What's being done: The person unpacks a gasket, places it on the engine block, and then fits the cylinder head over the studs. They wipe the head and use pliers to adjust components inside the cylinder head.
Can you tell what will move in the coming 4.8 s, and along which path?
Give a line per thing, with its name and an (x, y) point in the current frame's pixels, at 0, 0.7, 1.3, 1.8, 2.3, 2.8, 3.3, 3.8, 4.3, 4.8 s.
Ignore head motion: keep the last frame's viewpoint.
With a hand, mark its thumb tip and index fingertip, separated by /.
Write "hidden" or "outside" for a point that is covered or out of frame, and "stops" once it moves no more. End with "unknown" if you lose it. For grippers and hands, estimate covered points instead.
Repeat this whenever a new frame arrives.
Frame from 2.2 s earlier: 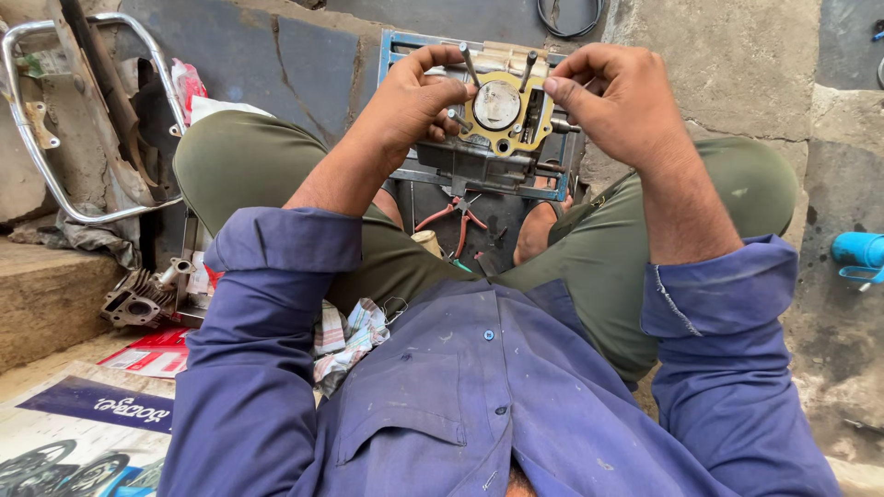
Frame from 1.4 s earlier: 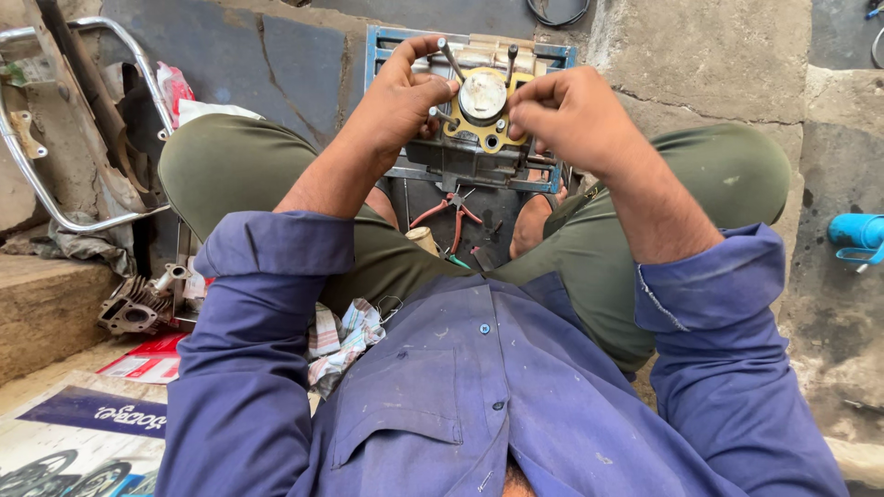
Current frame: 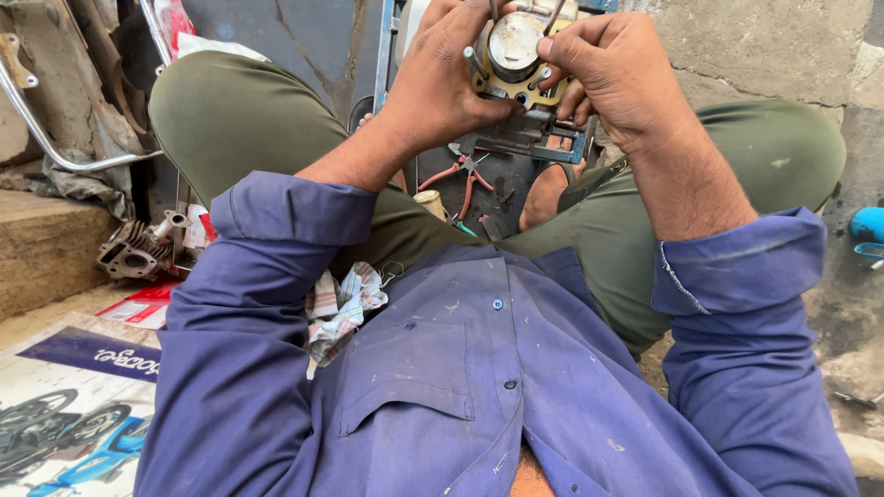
yellow gasket: (522, 69) (523, 71) (521, 69) (525, 72) (496, 4) stops
silver piston: (515, 43) (515, 40) (512, 35) (510, 34) (507, 46) (468, 9) stops
white checked rag: (343, 308) (343, 308) (343, 308) (343, 308) (343, 308) (337, 287) (417, 234) (366, 224) (297, 240) (306, 259)
black finned cylinder head: hidden hidden hidden hidden hidden hidden (295, 181) (295, 181) (268, 177) (153, 147)
left hand: (516, 105)/(506, 9) (504, 105)/(503, 2) (498, 80)/outside (501, 69)/(473, 12) (484, 92)/(481, 21) (298, 327)/(315, 270) (378, 245)/(375, 224) (191, 154)/(143, 143) (258, 158)/(193, 147) (135, 145)/(74, 117)
right hand: (548, 45)/(548, 63) (547, 35)/(548, 53) (546, 31)/(546, 48) (568, 32)/(552, 38) (608, 18)/(592, 29) (594, 168)/(579, 159) (425, 158)/(419, 166) (398, 178)/(407, 172) (349, 238)/(319, 204) (358, 249)/(331, 227)

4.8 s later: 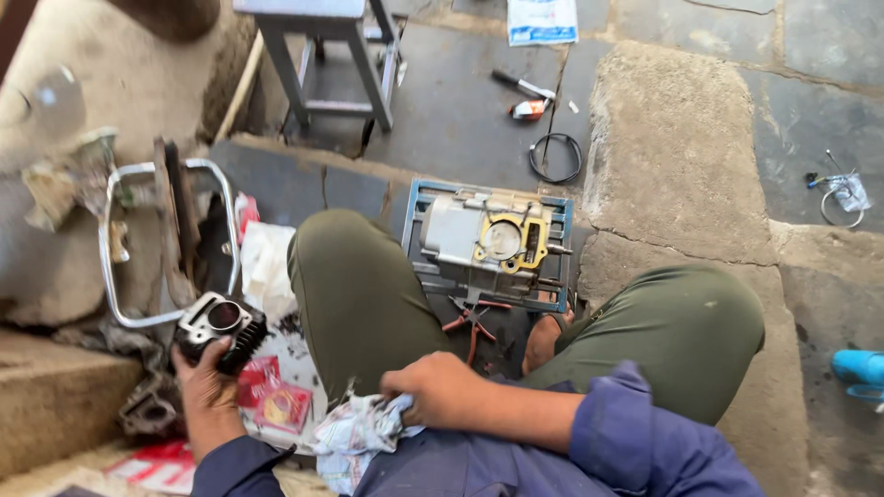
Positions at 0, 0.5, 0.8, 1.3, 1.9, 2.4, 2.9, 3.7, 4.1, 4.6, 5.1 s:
white checked rag: (359, 433) (495, 329) stops
black finned cylinder head: (221, 333) (387, 360) (576, 411) (692, 327) (588, 191) (578, 279) (554, 303) (619, 290) (647, 314) (633, 314) (591, 294)
left hand: (229, 332)/(187, 310) (347, 435)/(337, 345) (561, 464)/(609, 483) (527, 439)/(559, 298) (474, 204)/(453, 106) (461, 261)/(464, 147) (447, 251)/(453, 149) (424, 225)/(451, 132) (451, 252)/(476, 169) (433, 227)/(466, 153) (468, 238)/(498, 130)
right hand: (408, 423)/(386, 401) (578, 414)/(513, 369) (622, 417)/(578, 393) (780, 343)/(711, 285) (651, 160)/(636, 146) (591, 184)/(563, 160) (566, 164)/(544, 151) (598, 217)/(586, 185) (638, 230)/(608, 216) (617, 220)/(595, 211) (564, 194)/(551, 162)

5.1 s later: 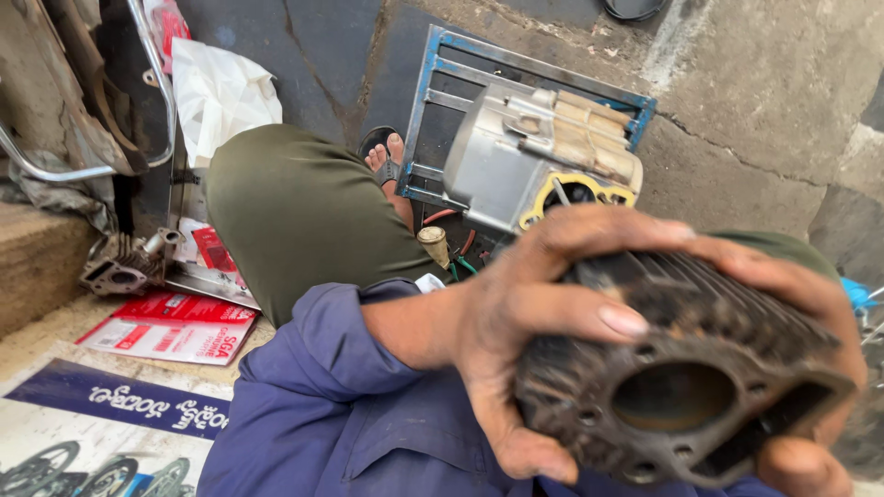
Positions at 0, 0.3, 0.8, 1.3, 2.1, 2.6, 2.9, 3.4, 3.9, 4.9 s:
silver piston: (571, 236) (571, 236) (571, 236) (571, 236) (568, 250) (576, 254) (587, 251) (580, 253) (573, 243) (549, 241)
black finned cylinder head: (677, 366) (671, 357) (668, 349) (661, 306) (630, 311) (625, 311) (626, 311) (630, 317) (646, 326) (618, 304)
left hand: outside/(766, 389) (607, 443)/(728, 409) (601, 402)/(769, 327) (607, 372)/(754, 306) (580, 376)/(707, 310) (575, 377)/(704, 308) (574, 374)/(706, 309) (579, 384)/(713, 316) (606, 397)/(725, 327) (626, 360)/(712, 350)
right hand: (782, 418)/(751, 270) (711, 394)/(701, 251) (838, 380)/(781, 261) (657, 270)/(622, 231) (592, 307)/(575, 229) (599, 275)/(567, 250) (606, 264)/(576, 254) (601, 269)/(570, 248) (610, 255)/(569, 238) (589, 304)/(550, 234)

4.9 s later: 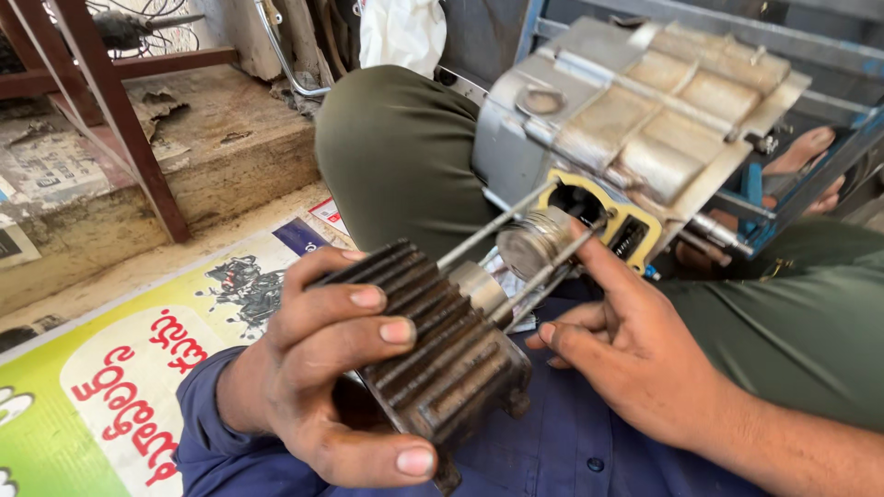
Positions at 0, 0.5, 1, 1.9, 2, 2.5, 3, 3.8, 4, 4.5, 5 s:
silver piston: (539, 243) (533, 257) (535, 253) (549, 254) (558, 255) (543, 276) (535, 269) (555, 264) (542, 264) (560, 272) (595, 294)
black finned cylinder head: (428, 352) (461, 346) (486, 342) (499, 338) (500, 336) (510, 368) (505, 365) (494, 339) (487, 340) (491, 339) (490, 333)
left hand: (442, 409)/(425, 451) (472, 405)/(454, 405) (482, 401)/(483, 376) (492, 404)/(481, 366) (490, 406)/(480, 367) (493, 419)/(491, 413) (483, 422)/(488, 406) (495, 400)/(464, 388) (475, 412)/(454, 382) (480, 399)/(471, 387) (487, 388)/(472, 386)
right hand: (558, 332)/(568, 232) (559, 303)/(533, 236) (563, 318)/(526, 234) (563, 310)/(548, 236) (564, 313)/(559, 236) (529, 321)/(564, 250) (553, 320)/(537, 239) (568, 336)/(564, 247) (565, 336)/(549, 245) (590, 317)/(557, 256) (610, 290)/(579, 273)

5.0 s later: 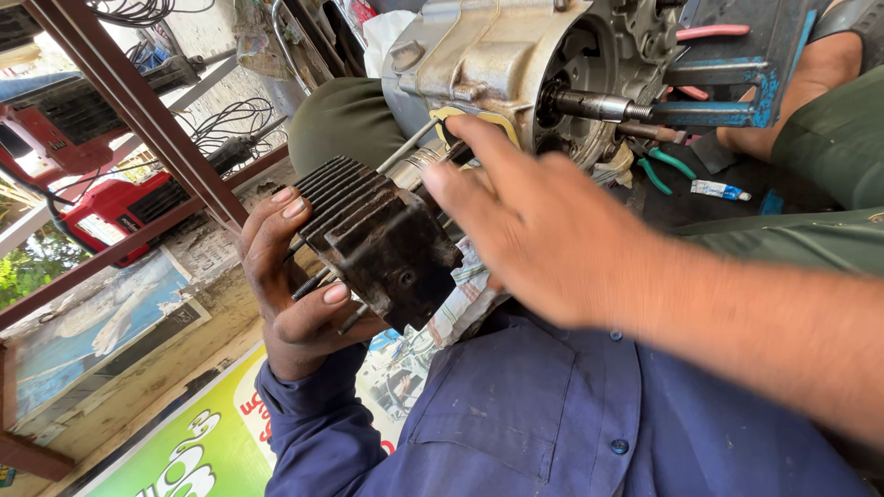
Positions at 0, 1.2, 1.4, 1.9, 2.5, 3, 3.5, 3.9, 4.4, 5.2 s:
left hand: (417, 305)/(335, 282) (409, 294)/(328, 282) (412, 297)/(330, 288) (411, 300)/(327, 271) (389, 283)/(324, 296) (352, 308)/(330, 301) (345, 317)/(327, 308) (356, 296)/(331, 286) (358, 296)/(335, 290) (384, 276)/(342, 288)
right hand: (434, 160)/(457, 166) (475, 232)/(467, 157) (483, 249)/(461, 159) (488, 238)/(462, 160) (446, 158)/(440, 206) (440, 151)/(438, 141) (452, 140)/(415, 150) (444, 140)/(416, 151) (450, 138)/(420, 146) (437, 124)/(433, 135)

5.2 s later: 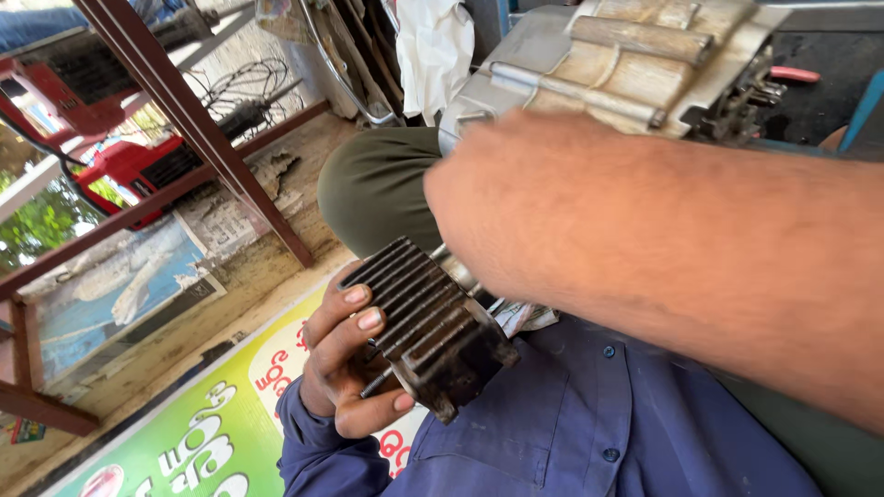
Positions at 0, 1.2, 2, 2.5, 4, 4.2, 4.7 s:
silver piston: hidden (491, 253) (485, 256) (481, 259) (485, 266) stops
black finned cylinder head: (431, 327) (426, 328) (407, 336) (423, 340) stops
left hand: (435, 371)/(403, 398) (433, 376)/(403, 397) (419, 372)/(390, 385) (431, 351)/(393, 383) (451, 386)/(386, 364) (449, 371)/(418, 379) (445, 374)/(392, 366)
right hand: (499, 231)/(490, 228) (474, 241)/(495, 239) (519, 345)/(517, 292) (561, 353)/(543, 271) (550, 341)/(502, 254) (550, 339)/(499, 252) (542, 335)/(495, 254)

